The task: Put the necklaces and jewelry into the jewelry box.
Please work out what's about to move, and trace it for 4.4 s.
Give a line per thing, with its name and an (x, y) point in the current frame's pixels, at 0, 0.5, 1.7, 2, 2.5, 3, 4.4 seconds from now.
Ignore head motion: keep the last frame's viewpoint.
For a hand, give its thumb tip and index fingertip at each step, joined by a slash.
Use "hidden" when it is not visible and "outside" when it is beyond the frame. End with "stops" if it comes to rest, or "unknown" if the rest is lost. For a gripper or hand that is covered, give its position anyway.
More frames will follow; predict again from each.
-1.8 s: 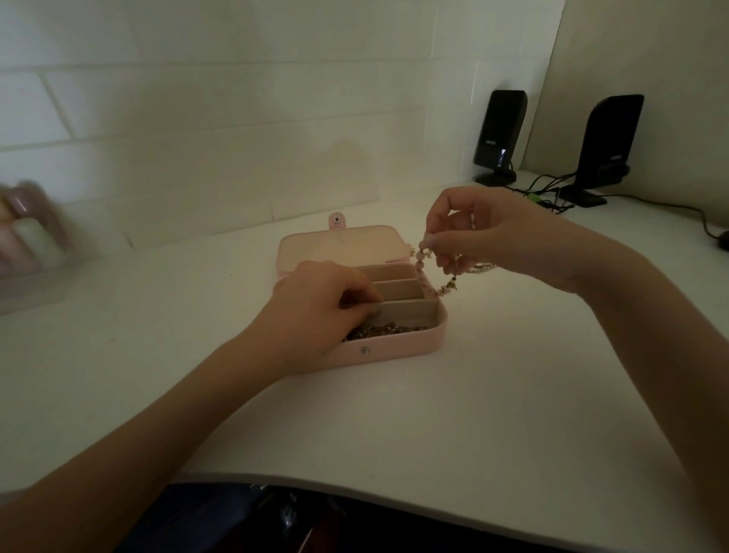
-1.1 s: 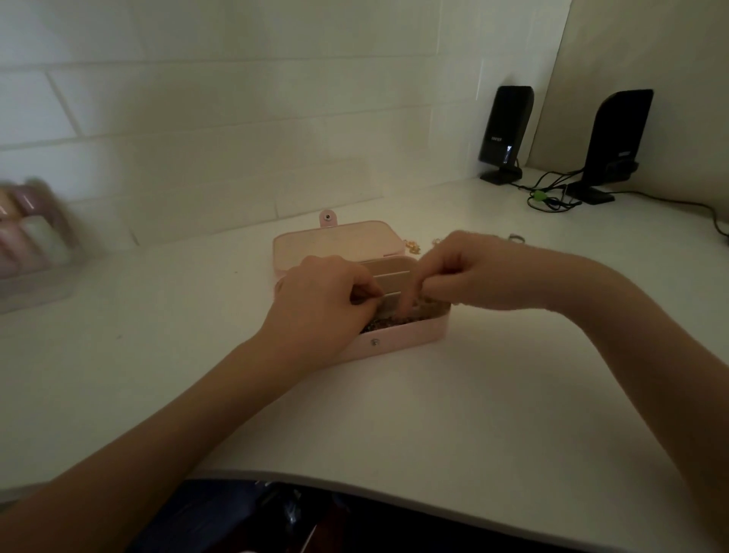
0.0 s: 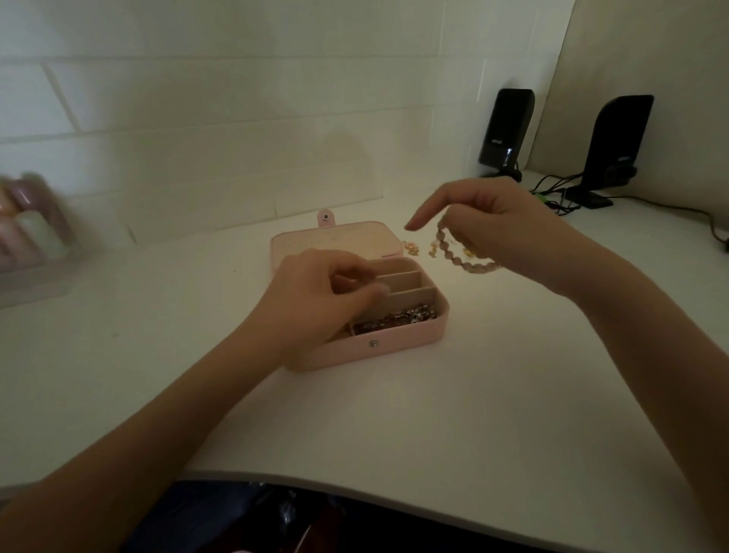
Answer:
pink jewelry box: (360, 293) (357, 295) (357, 295) (357, 295) (363, 311) (360, 320) (354, 322)
pale beaded bracelet: (461, 251) (378, 254) (387, 299) stops
red cord bracelet with gold charm: hidden (578, 262) (548, 264) (544, 265) (440, 247) (391, 319) (391, 319)
silver rhinestone chain bracelet: (491, 265) (491, 265) (491, 265) (491, 265) (491, 265) hidden (428, 302)
left hand: (384, 284)/(385, 274) (367, 267)/(363, 248) (392, 288)/(377, 282) (341, 261)/(347, 245) (353, 294)/(366, 260) (351, 288)/(374, 273) (366, 296)/(374, 282)
right hand: (446, 214)/(407, 226) (401, 250)/(404, 245) (454, 237)/(441, 226) (551, 263)/(554, 259) (451, 225)/(440, 209) (405, 282)/(389, 262) (429, 281)/(415, 280)

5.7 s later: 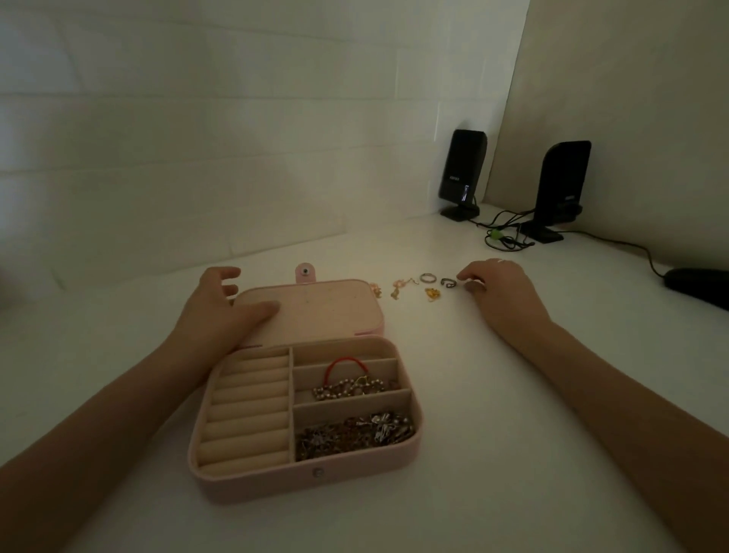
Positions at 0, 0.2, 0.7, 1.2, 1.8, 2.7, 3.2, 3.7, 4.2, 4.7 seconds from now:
pink jewelry box: (305, 379) (307, 378) (317, 374) (319, 376) (320, 375) (285, 371) (260, 366) (277, 367) stops
red cord bracelet with gold charm: (346, 372) (346, 372) (346, 372) (343, 383) (332, 371) (279, 399) stops
large silver ring: (470, 282) (428, 288) (360, 353) hidden hidden (328, 356) stops
small thin silver ring: hidden hidden hidden hidden hidden (374, 320) (369, 316) (322, 342) hidden hidden
dark open ring: (449, 283) (449, 283) (449, 283) (449, 283) (449, 283) (449, 283) (449, 283) (449, 283) (447, 282) (407, 281)
left hand: (276, 297)/(241, 264) (290, 296)/(265, 275) (275, 281)/(249, 259) (274, 284)/(276, 269) (277, 286)/(277, 273) (237, 275)/(248, 282) (228, 266)/(227, 280) (241, 264)/(238, 276) stops
right hand: (471, 279)/(459, 274) (423, 278)/(420, 266) (348, 339)/(344, 327) (351, 373)/(351, 372) (337, 350)/(336, 347) (430, 279)/(407, 261) (375, 318)/(359, 304) (331, 335)/(315, 324) (449, 285)/(443, 265) (409, 272)/(403, 275)

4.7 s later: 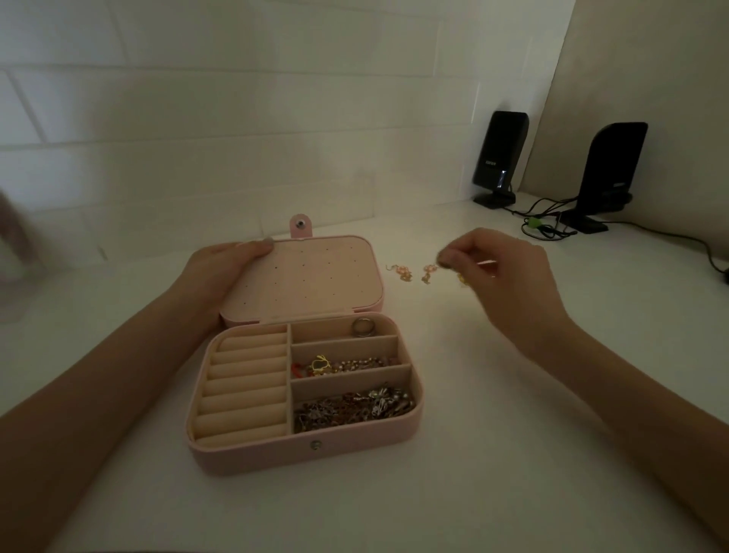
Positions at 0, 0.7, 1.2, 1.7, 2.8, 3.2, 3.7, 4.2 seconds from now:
pink jewelry box: (304, 344) (314, 350) (313, 348) (312, 346) (342, 374) (337, 379) stops
textured silver ring: (460, 264) (459, 264) (480, 274) (346, 317) hidden hidden hidden hidden
gold leaf dangle earring: (464, 279) (464, 279) (464, 279) hidden (445, 287) (404, 308) (367, 307) (268, 341)
left hand: (273, 239)/(269, 250) (277, 240)/(275, 252) (278, 240)/(276, 251) (278, 238)/(276, 249) (303, 256)/(300, 263) (393, 283)/(396, 250) (351, 270)/(351, 250) (257, 333)/(261, 322)
right hand: (444, 252)/(438, 255) (474, 268)/(454, 251) (478, 266)/(482, 269) (350, 306)/(352, 312) (433, 254)/(422, 248) (391, 269)/(370, 264) (356, 308)/(353, 294) (279, 337)/(265, 324)

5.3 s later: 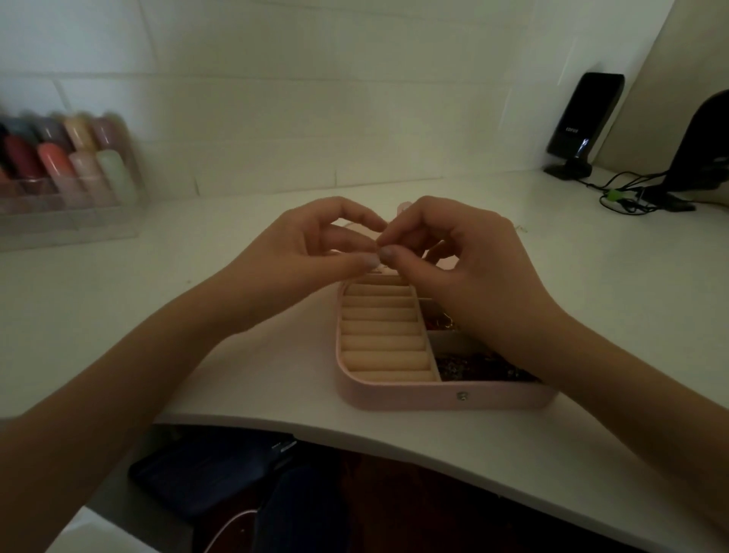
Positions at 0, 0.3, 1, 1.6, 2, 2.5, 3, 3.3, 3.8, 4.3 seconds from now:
gold leaf dangle earring: (383, 260) (378, 260) (376, 277) (381, 284) (375, 289) (374, 288) (381, 272) (377, 275) (378, 276) (381, 284)
left hand: (391, 265)/(387, 230) (380, 276)/(380, 248) (361, 265)/(367, 262) (369, 273)/(383, 274) (356, 265)/(375, 266) (329, 273)/(372, 281) (366, 258)/(375, 259) (363, 260)/(366, 263) (368, 265)/(373, 261) (379, 272)/(385, 265)
right hand: (384, 247)/(379, 240) (384, 247)/(379, 241) (387, 277)/(372, 275) (387, 282)/(373, 284) (385, 280)/(372, 281) (379, 285)/(372, 282) (383, 264)/(388, 248) (392, 272)/(375, 269) (392, 276)/(377, 274) (390, 278)/(377, 279)

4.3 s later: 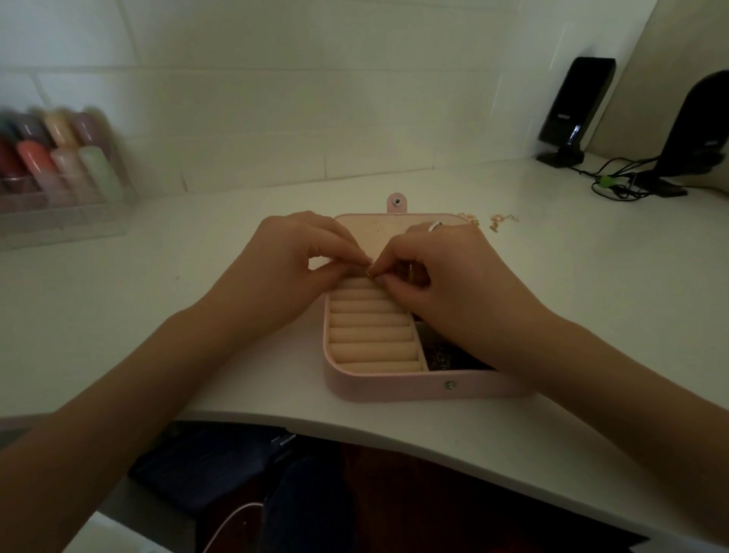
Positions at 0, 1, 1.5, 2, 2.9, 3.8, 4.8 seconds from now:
gold leaf dangle earring: (370, 276) (366, 283) (370, 299) stops
pink flower dangle earring: (498, 221) (498, 221) (498, 221) (498, 221) (487, 199) (460, 240) (408, 282)
left hand: (367, 264)/(374, 257) (347, 276)/(373, 271) (343, 263)/(376, 256) (368, 186)/(381, 197) (458, 157)/(469, 158) (473, 214)/(474, 198) (396, 279)/(407, 273)
right hand: (379, 270)/(365, 272) (378, 295)/(364, 286) (441, 219)/(434, 204) (526, 189)/(525, 175) (499, 173)/(489, 177) (459, 228)/(481, 166) (406, 287)/(398, 283)

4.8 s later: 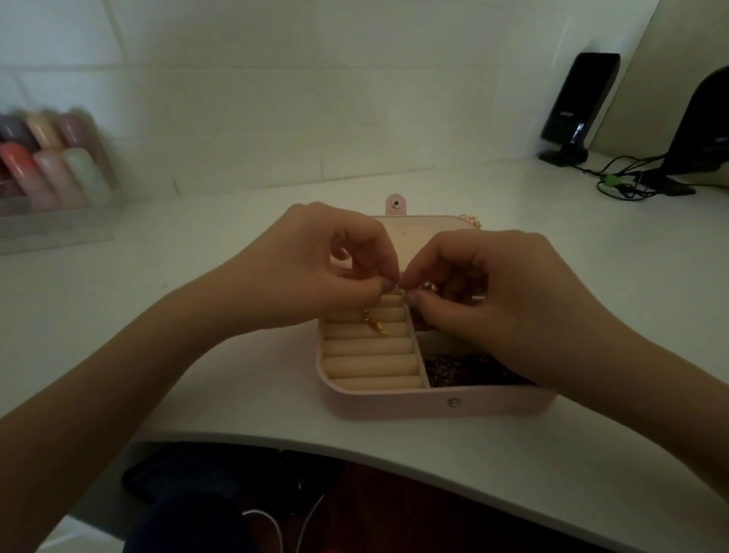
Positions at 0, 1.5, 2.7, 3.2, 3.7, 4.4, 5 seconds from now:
pink flower dangle earring: (406, 290) (400, 301) (393, 327) stops
pink flower dangle earring: (469, 220) (469, 220) (468, 219) (467, 193) (426, 233) (417, 242) (375, 278)
left hand: (393, 287)/(405, 281) (365, 299)/(386, 312) (318, 219)/(346, 228) (372, 175)/(387, 159) (402, 223)/(406, 214) (404, 250)/(398, 242) (383, 282)/(384, 269)
right hand: (404, 296)/(395, 292) (403, 315)/(378, 280) (465, 216)/(469, 211) (463, 176)/(454, 192) (428, 234)/(419, 239) (416, 232)/(414, 229) (370, 270)/(381, 264)

